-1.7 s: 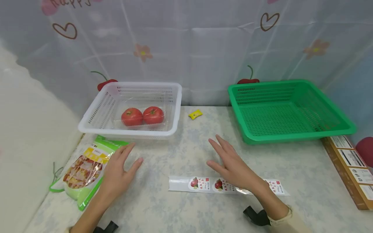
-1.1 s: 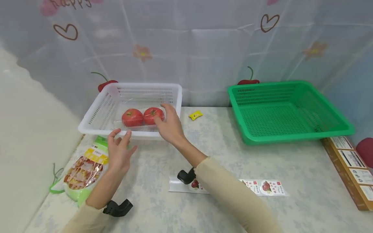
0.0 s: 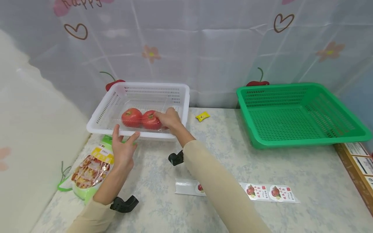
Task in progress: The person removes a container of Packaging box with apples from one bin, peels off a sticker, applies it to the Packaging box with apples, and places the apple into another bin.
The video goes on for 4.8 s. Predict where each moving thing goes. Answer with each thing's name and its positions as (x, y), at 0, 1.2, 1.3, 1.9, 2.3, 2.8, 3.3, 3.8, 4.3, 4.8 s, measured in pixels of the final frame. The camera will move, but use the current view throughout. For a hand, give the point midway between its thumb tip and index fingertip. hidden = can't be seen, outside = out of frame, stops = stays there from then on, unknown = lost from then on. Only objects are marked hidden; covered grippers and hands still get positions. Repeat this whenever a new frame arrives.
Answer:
clear plastic box with two apples: (144, 115) (143, 107) (143, 106) (158, 108) (182, 125) (211, 145) (220, 160) (221, 161) (216, 152) (216, 148)
right hand: (162, 113) (164, 107) (166, 106) (191, 112) (218, 131) (246, 150) (253, 163) (253, 163) (245, 152) (248, 145)

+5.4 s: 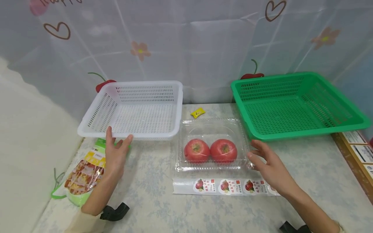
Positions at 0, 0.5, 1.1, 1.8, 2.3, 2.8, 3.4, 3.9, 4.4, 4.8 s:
apple label sticker: (205, 185) (205, 185) (205, 185) (205, 185) (201, 193) (202, 193) (204, 192) (205, 192) (208, 196) (213, 199)
left hand: (120, 130) (138, 148) (182, 187) (185, 189) stops
right hand: (251, 147) (245, 174) (209, 185) (202, 187) (205, 192) (205, 192) (208, 192) (207, 193) (215, 195) (219, 198)

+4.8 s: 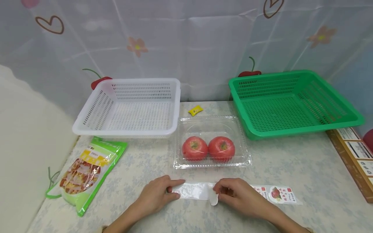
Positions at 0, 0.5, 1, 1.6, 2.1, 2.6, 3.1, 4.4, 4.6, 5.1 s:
apple label sticker: (213, 196) (222, 198) (221, 172) (209, 140) stops
left hand: (184, 189) (184, 189) (185, 190) (184, 189) (177, 173) (180, 154) (185, 152) stops
right hand: (218, 196) (223, 193) (227, 171) (215, 141) (213, 144) (211, 144) (214, 140) (205, 142) (209, 141) (210, 141)

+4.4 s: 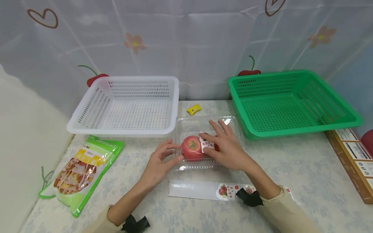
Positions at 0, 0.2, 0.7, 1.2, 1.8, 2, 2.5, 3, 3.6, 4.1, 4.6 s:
right hand: (203, 142) (208, 141) (209, 141) (205, 138) (209, 139) (210, 141) (214, 141) (210, 139) (212, 140) (211, 145) (206, 146)

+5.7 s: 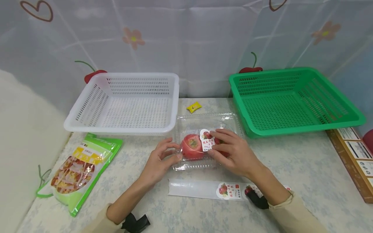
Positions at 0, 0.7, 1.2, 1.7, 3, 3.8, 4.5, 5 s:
clear plastic box with two apples: (209, 142) (209, 142) (209, 142) (212, 142) (218, 153) (220, 144) (278, 89) (285, 100)
apple label sticker: (207, 140) (207, 140) (207, 140) (209, 141) (214, 151) (213, 143) (274, 86) (288, 96)
left hand: (183, 153) (182, 153) (181, 152) (183, 145) (186, 157) (181, 149) (243, 94) (270, 95)
right hand: (211, 152) (213, 154) (237, 135) (313, 125) (305, 119) stops

